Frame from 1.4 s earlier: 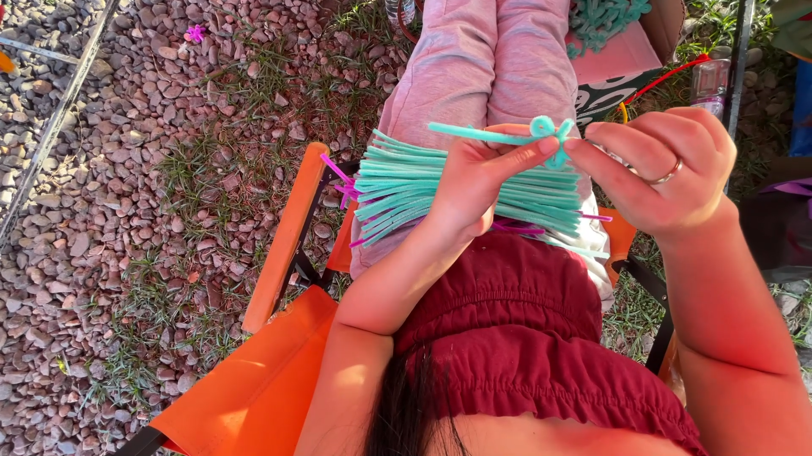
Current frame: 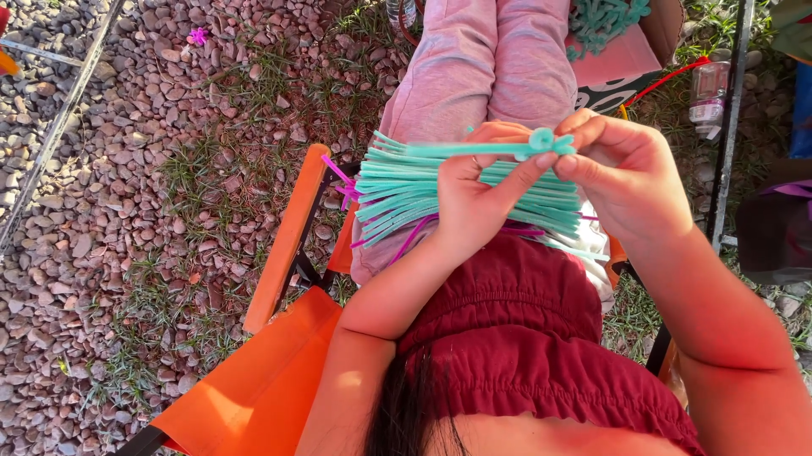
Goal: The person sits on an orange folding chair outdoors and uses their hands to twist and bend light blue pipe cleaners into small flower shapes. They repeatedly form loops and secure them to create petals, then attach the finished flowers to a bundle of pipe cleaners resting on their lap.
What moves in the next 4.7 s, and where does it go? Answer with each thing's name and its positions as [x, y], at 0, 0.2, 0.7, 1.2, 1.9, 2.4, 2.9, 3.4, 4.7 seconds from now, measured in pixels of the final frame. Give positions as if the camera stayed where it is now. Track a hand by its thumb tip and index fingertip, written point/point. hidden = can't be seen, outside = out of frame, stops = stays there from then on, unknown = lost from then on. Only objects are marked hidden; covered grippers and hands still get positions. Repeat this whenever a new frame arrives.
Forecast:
light blue pipe cleaner flower: [547, 144] [532, 149] [531, 147] [538, 183] [534, 157] [516, 134] [510, 130] [530, 174] [525, 185]
left hand: [548, 159]/[541, 153] [536, 158]/[523, 165] [530, 158]/[521, 161] [523, 189]/[528, 172] [529, 168]/[518, 175] [516, 148]/[511, 144] [514, 152]/[508, 140] [528, 184]/[522, 180] [526, 196]/[510, 189]
right hand: [561, 166]/[567, 150] [590, 126]/[587, 118] [580, 115]/[567, 146] [558, 130]/[570, 162] [566, 136]/[562, 130] [536, 136]/[536, 138] [543, 164]/[517, 144] [547, 162]/[541, 151] [543, 180]/[547, 178]

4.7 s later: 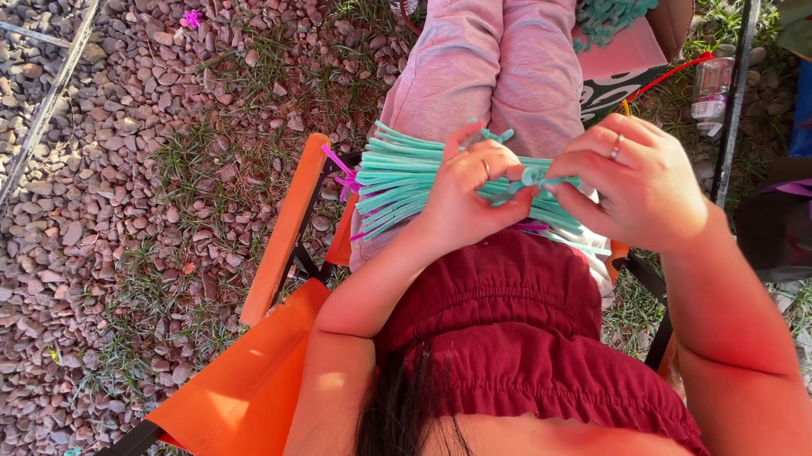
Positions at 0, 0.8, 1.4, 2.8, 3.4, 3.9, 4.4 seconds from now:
light blue pipe cleaner flower: [533, 180] [536, 213] [538, 187] [530, 159] [536, 152] [525, 181] [507, 212]
left hand: [533, 191]/[518, 183] [534, 214]/[513, 204] [534, 194]/[532, 188] [533, 170]/[528, 152] [531, 160]/[532, 142] [523, 191]/[532, 172] [509, 222]/[507, 205]
right hand: [552, 175]/[556, 172] [557, 198]/[547, 198] [551, 176]/[553, 177] [546, 158]/[555, 153] [557, 147]/[558, 145] [542, 169]/[543, 159] [538, 194]/[527, 200]

